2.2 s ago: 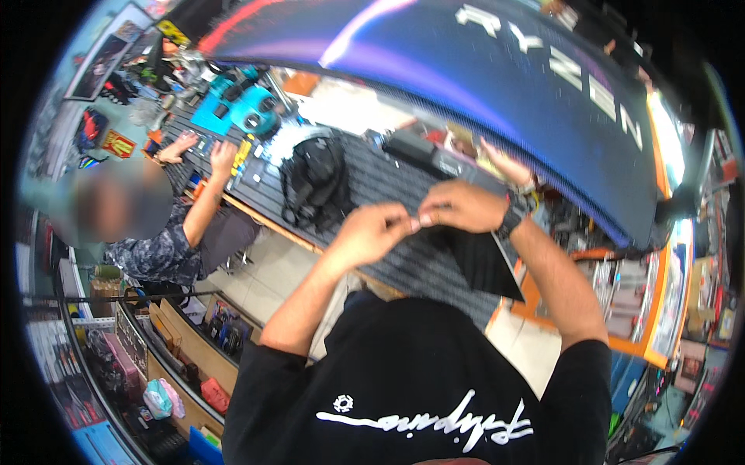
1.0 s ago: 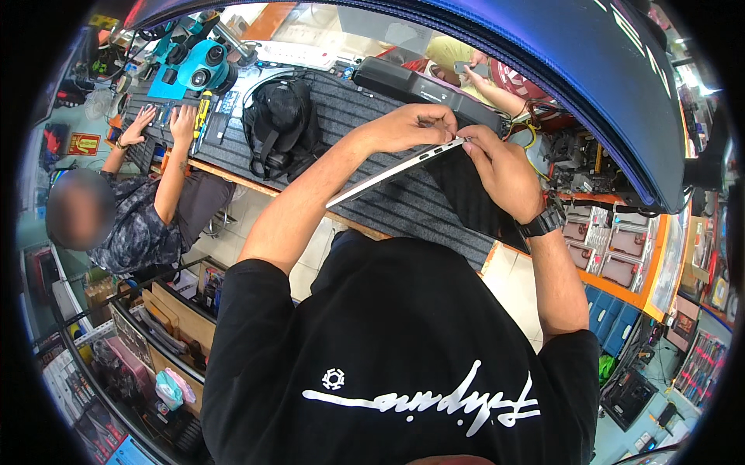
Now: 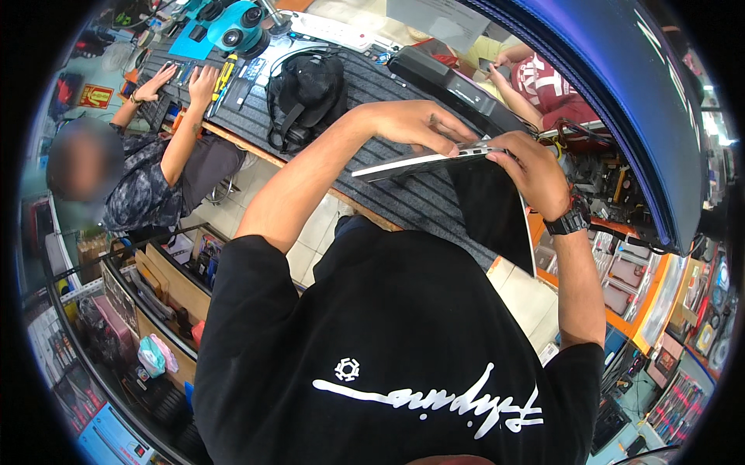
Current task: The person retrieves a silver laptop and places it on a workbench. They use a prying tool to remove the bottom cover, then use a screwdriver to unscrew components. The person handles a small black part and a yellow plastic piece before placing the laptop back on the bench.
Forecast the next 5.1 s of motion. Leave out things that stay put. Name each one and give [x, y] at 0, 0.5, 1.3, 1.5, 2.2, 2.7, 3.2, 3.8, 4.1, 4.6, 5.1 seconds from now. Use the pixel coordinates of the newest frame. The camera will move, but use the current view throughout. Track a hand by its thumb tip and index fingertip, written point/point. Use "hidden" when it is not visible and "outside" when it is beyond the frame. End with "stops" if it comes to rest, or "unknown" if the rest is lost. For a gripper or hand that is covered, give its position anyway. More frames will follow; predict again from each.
silver laptop: [456, 178] [459, 179] [449, 182] [447, 184] [450, 184] [446, 183] [438, 183] [435, 183] [437, 185] [444, 184] [448, 184]
clear plastic laptop cover: [413, 156] [432, 152] [413, 157] [415, 157] [421, 157] [419, 156] [402, 158] [400, 159] [401, 161] [419, 156] [420, 156]
left hand: [456, 158]/[471, 142] [403, 166]/[411, 154] [349, 179]/[360, 160] [355, 172]/[363, 160] [381, 172]/[394, 157] [380, 168]/[394, 156] [343, 174]/[354, 159] [344, 180]/[358, 163] [348, 180]/[358, 165] [375, 170]/[396, 155] [372, 170]/[400, 158]
right hand: [493, 155]/[495, 145] [492, 167]/[496, 153] [493, 162]/[492, 152] [496, 163]/[495, 152] [486, 169]/[485, 153] [467, 171]/[459, 156] stops

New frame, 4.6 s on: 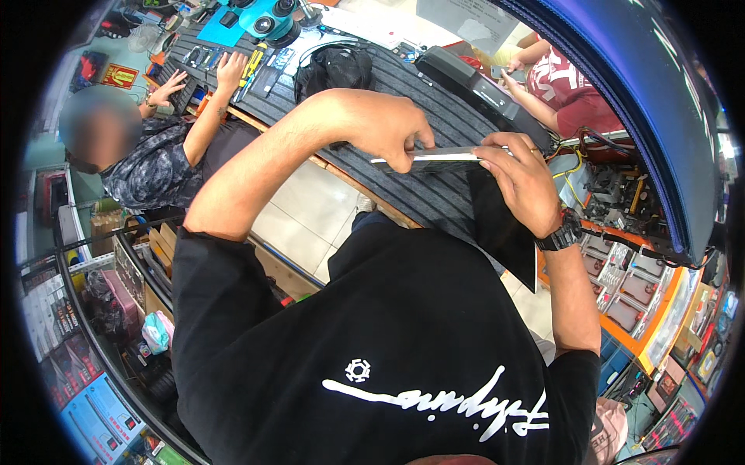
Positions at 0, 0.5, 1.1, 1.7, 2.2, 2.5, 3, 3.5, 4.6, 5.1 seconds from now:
silver laptop: [466, 180] [468, 180] [468, 180] [466, 179] [459, 177] [474, 202] [472, 204] [463, 189] [469, 182] [466, 181]
clear plastic laptop cover: [442, 151] [444, 151] [444, 149] [434, 148] [431, 153] [408, 155] hidden hidden [426, 174] [429, 168]
left hand: [398, 161]/[420, 149] [395, 160]/[424, 152] [398, 158]/[438, 150] [382, 157]/[391, 149] [411, 161]/[404, 146] [417, 161]/[402, 145] [414, 175]/[391, 135] [399, 161]/[406, 148] [498, 154]/[493, 152] [507, 149]/[494, 154]
right hand: [488, 165]/[481, 153] [487, 164]/[480, 153] [487, 165]/[479, 152] [487, 165]/[480, 152] [474, 155]/[470, 140] [446, 165]/[439, 151] [409, 167]/[399, 150] [414, 154]/[406, 135] [523, 203]/[526, 192] [520, 204]/[524, 189]

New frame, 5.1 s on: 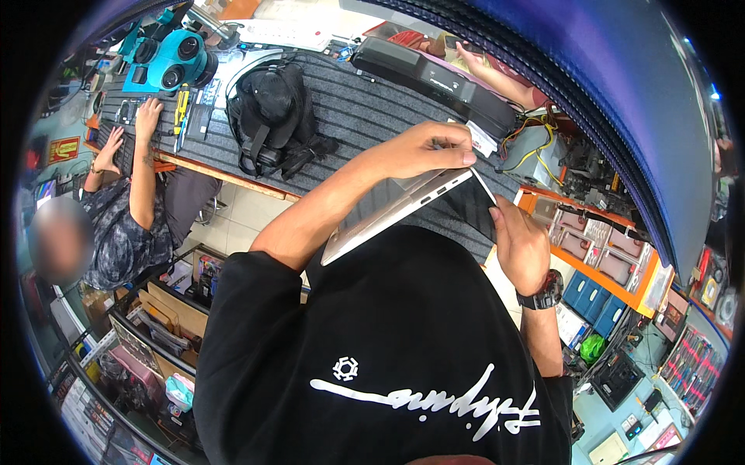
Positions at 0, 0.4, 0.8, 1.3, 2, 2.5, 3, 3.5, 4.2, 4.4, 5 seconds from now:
silver laptop: [433, 198] [424, 199] [424, 199] [424, 199] [424, 199] [424, 199] [424, 199] [414, 197] [395, 205] [407, 219] [412, 209]
left hand: [473, 163]/[459, 166] [381, 192]/[401, 160] [294, 145]/[327, 122] [298, 86]/[325, 86] [295, 96]/[320, 91] [302, 99]/[325, 92] [311, 106]/[329, 91] [341, 180]/[346, 136] [352, 214]/[351, 197] [354, 226]/[357, 207] [359, 214]/[360, 199]
right hand: [495, 212]/[497, 197] [561, 220]/[554, 201] [451, 321]/[435, 320] [416, 332]/[398, 322] [421, 333]/[405, 325] [420, 333]/[406, 326] [423, 333]/[408, 325] [419, 324]/[408, 323] [420, 203]/[420, 177] [424, 213]/[425, 186] [430, 192]/[426, 177]

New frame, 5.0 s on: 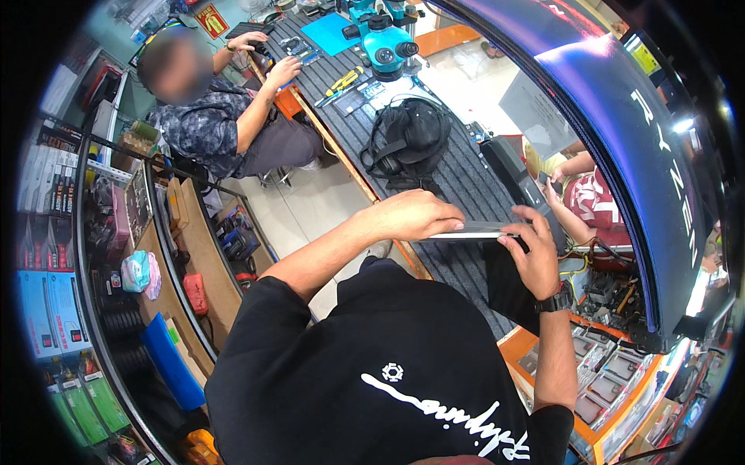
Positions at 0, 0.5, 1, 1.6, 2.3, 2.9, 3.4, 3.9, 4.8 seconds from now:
silver laptop: [487, 248] [490, 250] [496, 267] [513, 264] [522, 286] stops
clear plastic laptop cover: [477, 226] [473, 220] [454, 205] [327, 140] [489, 156] [609, 454] [630, 416] hidden hidden
left hand: [457, 226]/[456, 222] [449, 217]/[457, 209] [425, 194]/[430, 187] [216, 139]/[224, 121] [366, 81]/[375, 91] [577, 377]/[579, 380] unknown
right hand: [504, 241]/[508, 229] [510, 245]/[516, 235] [522, 263]/[527, 251] [522, 257]/[527, 245] [547, 409]/[583, 367] outside [616, 440]/[612, 434] [628, 418]/[616, 417] [562, 314]/[555, 308]

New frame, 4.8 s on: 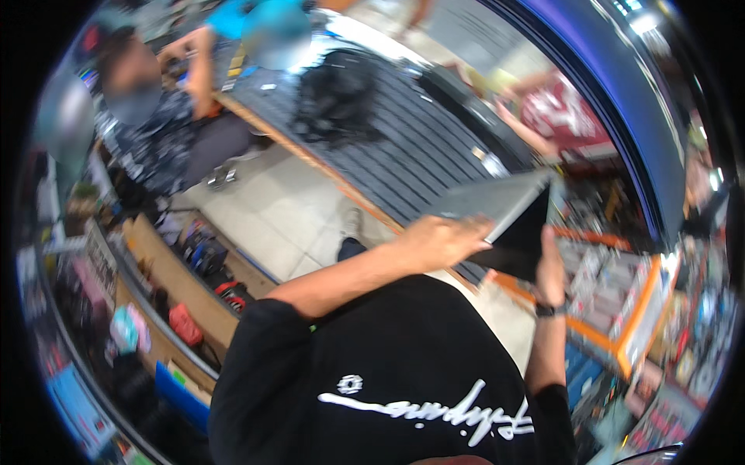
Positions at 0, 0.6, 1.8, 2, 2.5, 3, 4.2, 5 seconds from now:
silver laptop: [503, 219] [503, 233] [441, 203] [440, 204] [450, 210] stops
left hand: [483, 251]/[489, 224] [486, 284]/[489, 260] [403, 174]/[393, 158] [399, 176]/[391, 158] [438, 200]/[441, 185] [520, 346]/[516, 341] [581, 429]/[580, 427] [590, 462]/[594, 460]
right hand: [551, 232]/[541, 227] [521, 251]/[524, 238] [463, 238]/[477, 240] [462, 238]/[477, 241] [478, 297]/[484, 287] [465, 394]/[462, 392] [511, 445]/[509, 445] outside

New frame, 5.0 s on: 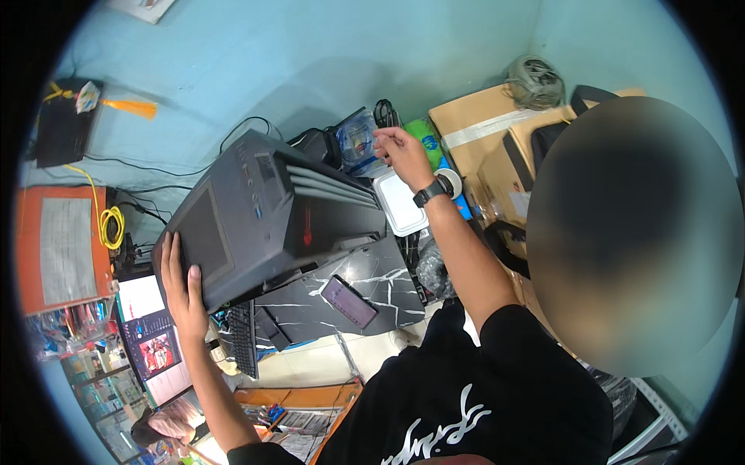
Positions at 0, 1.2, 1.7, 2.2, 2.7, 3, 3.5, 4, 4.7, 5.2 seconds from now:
black tool case with yellow latch: hidden [399, 69] [288, 398] outside outside outside outside stops
left hand: [193, 264]/[177, 233] [216, 253]/[181, 229] [335, 460]/[319, 454] outside [467, 460]/[471, 453] outside outside outside outside outside
right hand: [381, 137]/[375, 135] [412, 98]/[414, 67] [299, 414]/[251, 374] outside outside outside outside stops

